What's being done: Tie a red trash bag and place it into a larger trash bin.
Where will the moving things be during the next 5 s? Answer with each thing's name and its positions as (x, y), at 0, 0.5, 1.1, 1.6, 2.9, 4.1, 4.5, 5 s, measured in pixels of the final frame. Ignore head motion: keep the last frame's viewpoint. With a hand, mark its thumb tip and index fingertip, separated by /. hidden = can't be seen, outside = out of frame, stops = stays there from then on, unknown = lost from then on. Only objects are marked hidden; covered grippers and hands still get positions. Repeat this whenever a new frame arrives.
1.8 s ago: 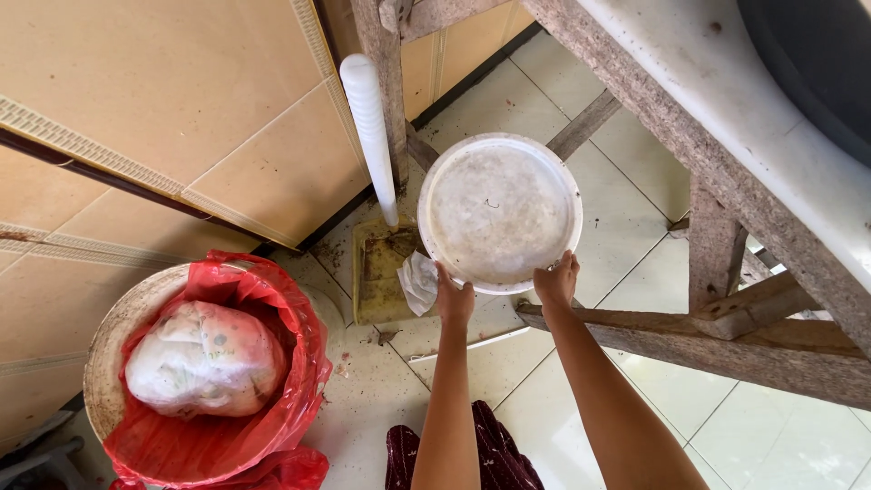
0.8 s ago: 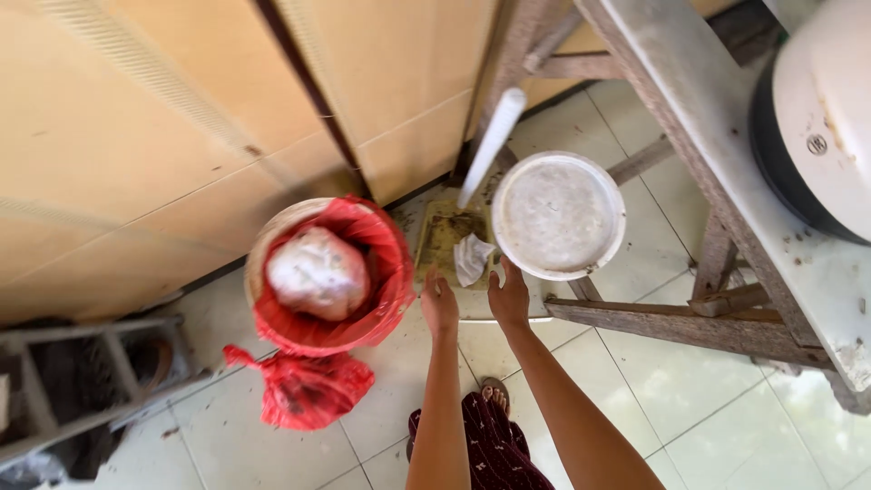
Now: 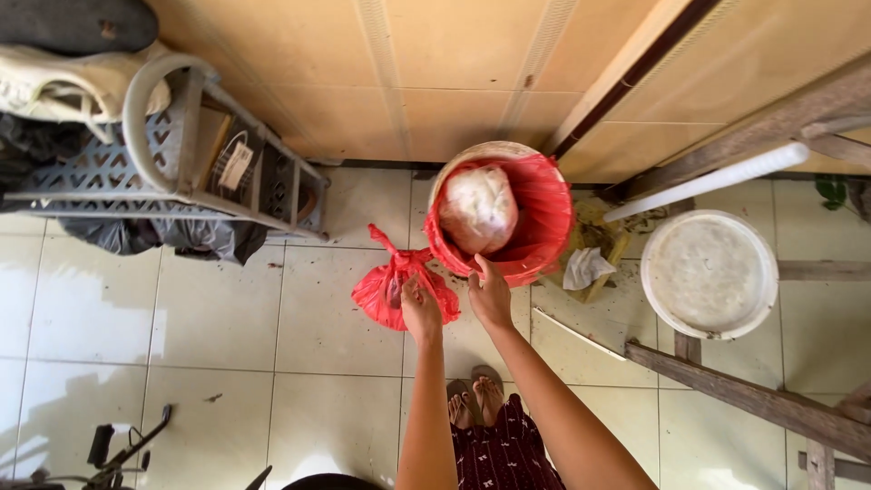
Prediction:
knotted red trash bag: (401, 293) (401, 293) (401, 293) (418, 286) (415, 292) (528, 208) (522, 213) (518, 214)
left hand: (419, 289)/(416, 276) (405, 292)/(401, 282) (395, 285)/(389, 279) (405, 296)/(399, 289) (382, 305)/(377, 302) (514, 197)/(504, 187) (509, 208)/(496, 202) (547, 234)/(515, 212)
right hand: (472, 271)/(478, 254) (441, 281)/(440, 268) (428, 276)/(430, 266) (424, 281)/(425, 274) (399, 282)/(394, 282) (591, 164)/(596, 148) (569, 180)/(574, 162) (551, 228)/(548, 194)

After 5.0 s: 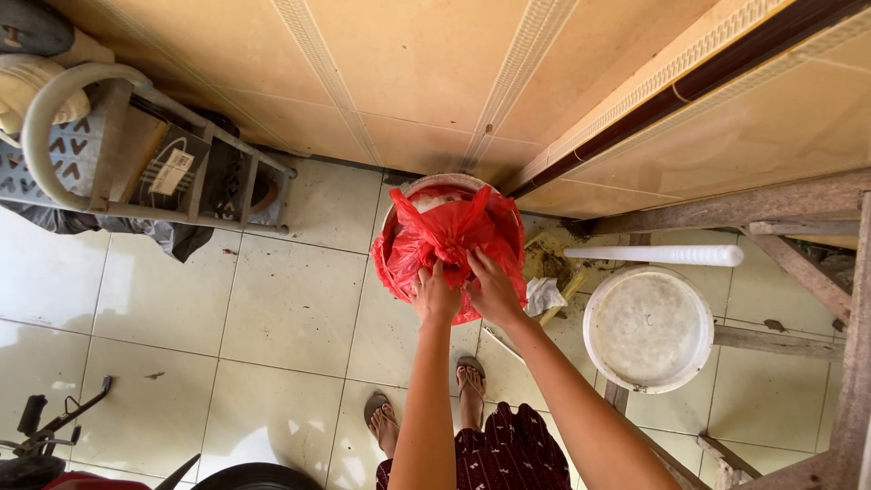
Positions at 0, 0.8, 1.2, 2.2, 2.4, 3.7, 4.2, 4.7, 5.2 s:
round white bucket lid: (648, 329) (648, 329) (648, 329) (648, 329) (648, 329) (658, 323) (649, 320) (628, 338) (609, 318)
knotted red trash bag: (452, 250) (443, 238) (444, 238) (437, 234) stops
left hand: (464, 287)/(438, 257) (444, 270)/(437, 255) (448, 263)/(440, 252) (519, 275)/(491, 247) (554, 290)/(532, 260) (594, 325)/(584, 307) (590, 315)/(577, 298) (591, 339)/(558, 322) (544, 332)/(516, 321)
right hand: (465, 283)/(469, 248) (450, 269)/(451, 249) (453, 265)/(454, 246) (584, 308)/(608, 288) (618, 324)/(649, 309) (608, 359)/(620, 351) (610, 353)/(613, 348) (595, 384)/(602, 375) (572, 402)/(579, 387)

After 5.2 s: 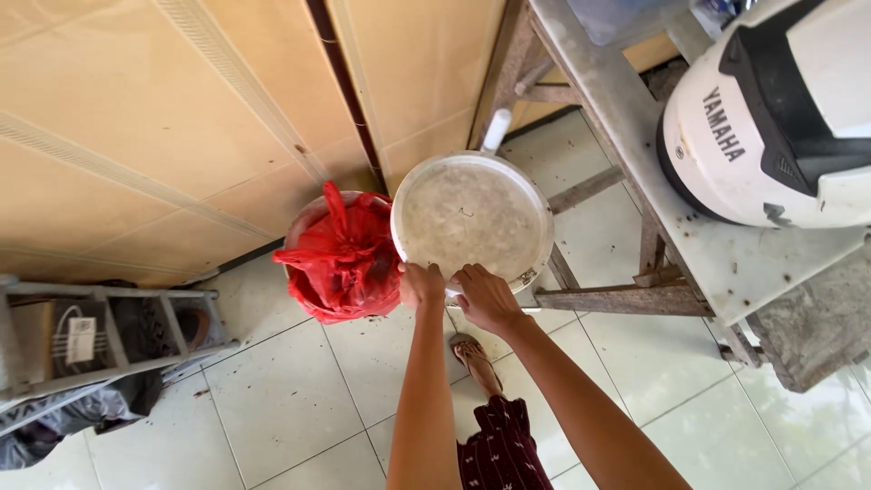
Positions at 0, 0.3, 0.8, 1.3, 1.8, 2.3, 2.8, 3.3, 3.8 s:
round white bucket lid: (471, 222) (414, 215) (331, 238) (318, 240) (336, 239) (346, 244) (350, 243) stops
left hand: (431, 267)/(407, 273) (377, 279)/(364, 294) (301, 318)/(289, 329) (291, 318)/(271, 328) (309, 306)/(284, 316) (326, 302)/(306, 308) (334, 299)/(312, 308) (356, 276)/(329, 262) (366, 280)/(338, 265)
right hand: (462, 296)/(457, 281) (423, 262)/(424, 244) (402, 233)/(418, 196) (389, 231)/(396, 199) (396, 231)/(403, 203) (401, 233)/(407, 209) (400, 234)/(408, 206) (364, 259)/(353, 220) (376, 272)/(359, 230)

